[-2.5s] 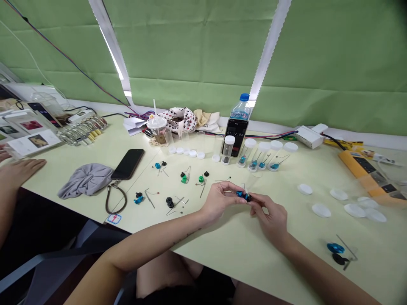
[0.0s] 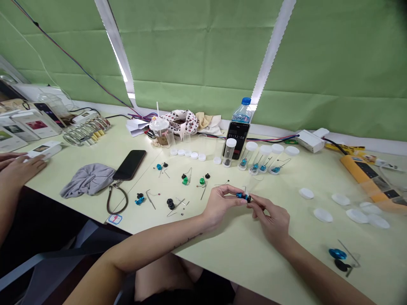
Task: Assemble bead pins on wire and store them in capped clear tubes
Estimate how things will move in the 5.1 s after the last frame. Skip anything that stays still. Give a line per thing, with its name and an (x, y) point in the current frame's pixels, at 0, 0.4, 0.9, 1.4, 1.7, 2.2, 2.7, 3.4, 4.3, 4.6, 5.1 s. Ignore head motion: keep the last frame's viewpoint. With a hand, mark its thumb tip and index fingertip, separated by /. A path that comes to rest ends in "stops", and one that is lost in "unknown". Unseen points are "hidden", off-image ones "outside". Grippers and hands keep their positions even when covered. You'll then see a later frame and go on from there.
blue and black bead pin assembly: (244, 197) (243, 196) (244, 197) (245, 197) (243, 196) (243, 194) (241, 193) (245, 197) (250, 202) stops
left hand: (248, 203)/(243, 195) (247, 202)/(242, 194) (247, 203)/(244, 194) (249, 205)/(244, 195) (248, 203)/(244, 194) (247, 202)/(243, 192) (246, 200)/(242, 190) (249, 204)/(244, 193) (252, 207)/(251, 198) (250, 205)/(262, 196) (241, 198)/(257, 199)
right hand: (254, 204)/(250, 198) (253, 203)/(253, 194) (252, 203)/(250, 196) (253, 203)/(250, 198) (252, 204)/(249, 197) (252, 205)/(251, 195) (249, 206)/(248, 193) (249, 205)/(248, 195) (254, 206)/(250, 206) (283, 198)/(274, 192) (275, 198)/(274, 199)

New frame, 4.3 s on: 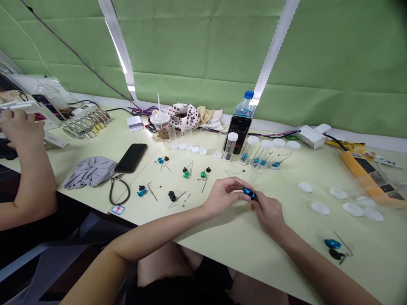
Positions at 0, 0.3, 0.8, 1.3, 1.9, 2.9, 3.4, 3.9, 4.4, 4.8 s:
blue and black bead pin assembly: (250, 194) (249, 194) (248, 194) (255, 164) (248, 176) (250, 181) (249, 181) (247, 176) (247, 181) (245, 184)
left hand: (252, 198)/(251, 190) (251, 196)/(263, 187) (243, 188)/(258, 190) (241, 178)/(238, 167) (253, 183)/(252, 160) (256, 186)/(258, 168) (255, 186)/(258, 169) (252, 181)/(253, 167) (253, 186)/(256, 172) (250, 180)/(246, 165)
right hand: (254, 199)/(250, 198) (283, 190)/(274, 185) (276, 189)/(274, 190) (276, 155)/(277, 157) (261, 166)/(266, 171) (264, 170)/(270, 174) (266, 172)/(272, 177) (265, 165)/(264, 166) (260, 169)/(256, 171) (265, 166)/(259, 168)

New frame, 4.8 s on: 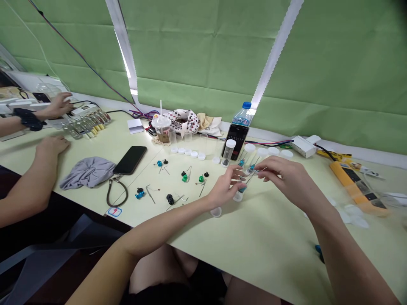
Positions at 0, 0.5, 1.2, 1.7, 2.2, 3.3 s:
white tube cap: (216, 211) (216, 211) (216, 211) (216, 211) (216, 211) (258, 172)
left hand: (247, 186)/(243, 171) (248, 189)/(250, 180) (250, 193)/(248, 184) (251, 198)/(250, 188) (243, 184)/(242, 174) (245, 193)/(249, 180)
right hand: (261, 172)/(255, 174) (263, 174)/(262, 182) (266, 182)/(268, 190) (265, 187)/(260, 183) (220, 218)/(220, 210) (260, 175)/(251, 168)

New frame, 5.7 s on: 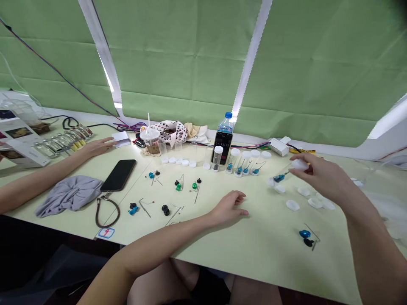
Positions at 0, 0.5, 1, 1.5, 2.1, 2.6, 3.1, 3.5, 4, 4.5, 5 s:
blue and black bead pin assembly: (279, 178) (266, 170) stops
clear plastic tube: (286, 174) (269, 166) stops
white tube cap: (299, 164) (276, 156) stops
blue bead: (305, 233) (305, 233) (305, 233) (304, 238) (263, 228) (235, 221) stops
black bead: (308, 242) (308, 242) (308, 242) (309, 247) (267, 236) (238, 228) stops
bent metal wire: (313, 233) (313, 233) (313, 233) (313, 233) (313, 233) (313, 233) (313, 233) (313, 233) (313, 233) (313, 233) (236, 211)
clear plastic tube: (327, 192) (327, 192) (327, 192) (327, 192) (327, 192) (329, 194) (308, 195) (235, 186) stops
left hand: (250, 216)/(246, 198) (250, 218)/(248, 202) (250, 218)/(249, 212) (258, 240)/(246, 234) (237, 198)/(238, 199) (237, 192)/(237, 194) (217, 178)/(229, 184) (211, 174)/(222, 180) (222, 173)/(226, 176) (224, 204)/(227, 207) (218, 205)/(219, 210)
right hand: (290, 171)/(291, 163) (273, 160)/(272, 154) (304, 173)/(298, 172) (301, 238)/(300, 222) (233, 228)/(227, 214) (331, 193)/(373, 186) (322, 194)/(341, 182) (236, 187)/(236, 178) (253, 192)/(249, 194) (243, 207)/(240, 210) (241, 210)/(237, 213)

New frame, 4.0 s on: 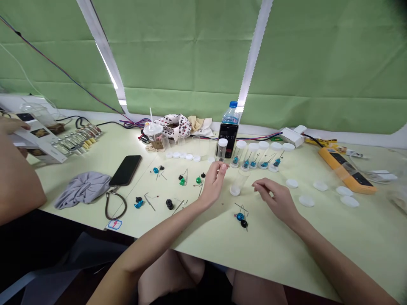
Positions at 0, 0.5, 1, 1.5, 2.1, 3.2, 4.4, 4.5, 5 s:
blue bead: (240, 217) (240, 217) (240, 217) (240, 217) (240, 217) (240, 217) (239, 207) stops
left hand: (225, 167)/(230, 169) (228, 199)/(231, 202) (222, 199)/(223, 204) (229, 199)/(232, 202) (230, 200)/(232, 204) (230, 203)/(232, 206) (232, 204)/(234, 201) (232, 204)/(233, 200) (235, 192)/(232, 192)
right hand: (259, 187)/(255, 188) (249, 202)/(246, 205) (247, 205)/(242, 208) (252, 204)/(256, 209) (257, 199)/(253, 203) (255, 205)/(248, 209) (252, 203)/(240, 195) (255, 199)/(245, 195) (252, 205)/(251, 209)

